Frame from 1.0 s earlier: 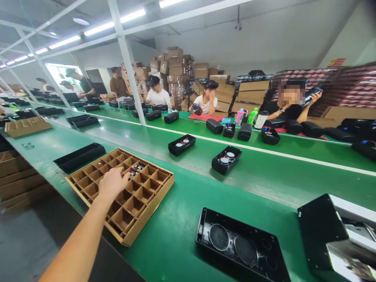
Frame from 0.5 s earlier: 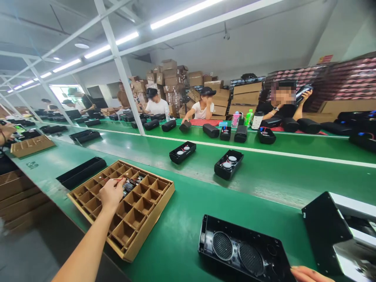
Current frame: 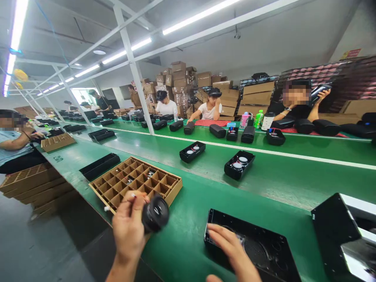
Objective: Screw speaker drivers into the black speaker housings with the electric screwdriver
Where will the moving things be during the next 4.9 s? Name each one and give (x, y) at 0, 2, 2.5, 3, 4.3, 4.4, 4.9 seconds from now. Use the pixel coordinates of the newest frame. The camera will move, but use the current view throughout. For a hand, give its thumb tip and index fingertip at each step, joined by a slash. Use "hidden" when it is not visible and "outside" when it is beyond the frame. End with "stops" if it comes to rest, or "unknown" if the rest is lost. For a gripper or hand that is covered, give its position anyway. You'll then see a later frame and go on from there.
round speaker driver with red wire: (152, 215) hidden hidden hidden (231, 237) stops
round speaker driver with red wire: (159, 212) outside outside (259, 239) (256, 252) stops

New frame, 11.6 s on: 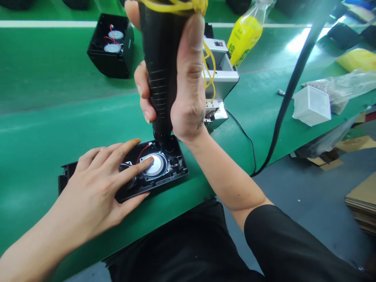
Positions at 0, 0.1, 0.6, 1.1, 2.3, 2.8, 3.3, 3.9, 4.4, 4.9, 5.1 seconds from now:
black speaker housing: (125, 172) (124, 172) (124, 172) (124, 173) (126, 172) (123, 172) (120, 173) (128, 172) (138, 169) (140, 172) (140, 172)
black electric screwdriver with yellow cord: (163, 51) hidden hidden hidden (324, 57) hidden hidden hidden hidden hidden hidden
left hand: (143, 186)/(149, 162) (143, 186)/(150, 162) (143, 187)/(150, 162) (142, 186)/(151, 163) (140, 174)/(130, 145) unknown

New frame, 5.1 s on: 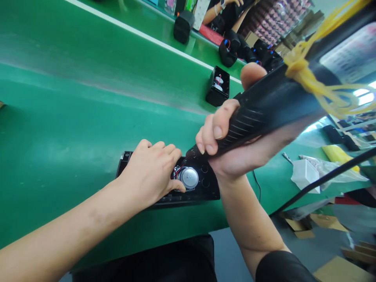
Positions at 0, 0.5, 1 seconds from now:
black electric screwdriver with yellow cord: (288, 94) (264, 94) (261, 105)
left hand: (183, 188)/(169, 167) (180, 188)/(171, 166) (176, 186)/(169, 167)

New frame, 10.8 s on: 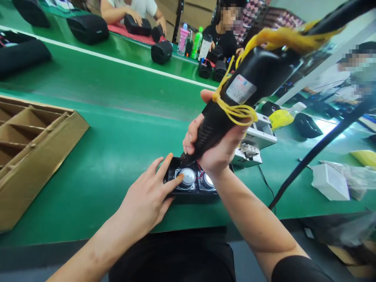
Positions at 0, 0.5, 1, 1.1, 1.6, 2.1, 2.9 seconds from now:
black electric screwdriver with yellow cord: (229, 106) (212, 112) (208, 113) (206, 116) (198, 121) (318, 110) (343, 118)
left hand: (166, 191)/(182, 176) (165, 191)/(182, 175) (166, 189)/(181, 174) (165, 190)/(182, 174) (166, 188)/(182, 173) (164, 191)/(180, 176) (197, 188)/(210, 176)
right hand: (249, 110)/(203, 104) (230, 114)/(191, 118) (220, 114)/(188, 110) (218, 117)/(185, 114) (207, 129)/(175, 129) (327, 124)/(269, 98) outside/(314, 110)

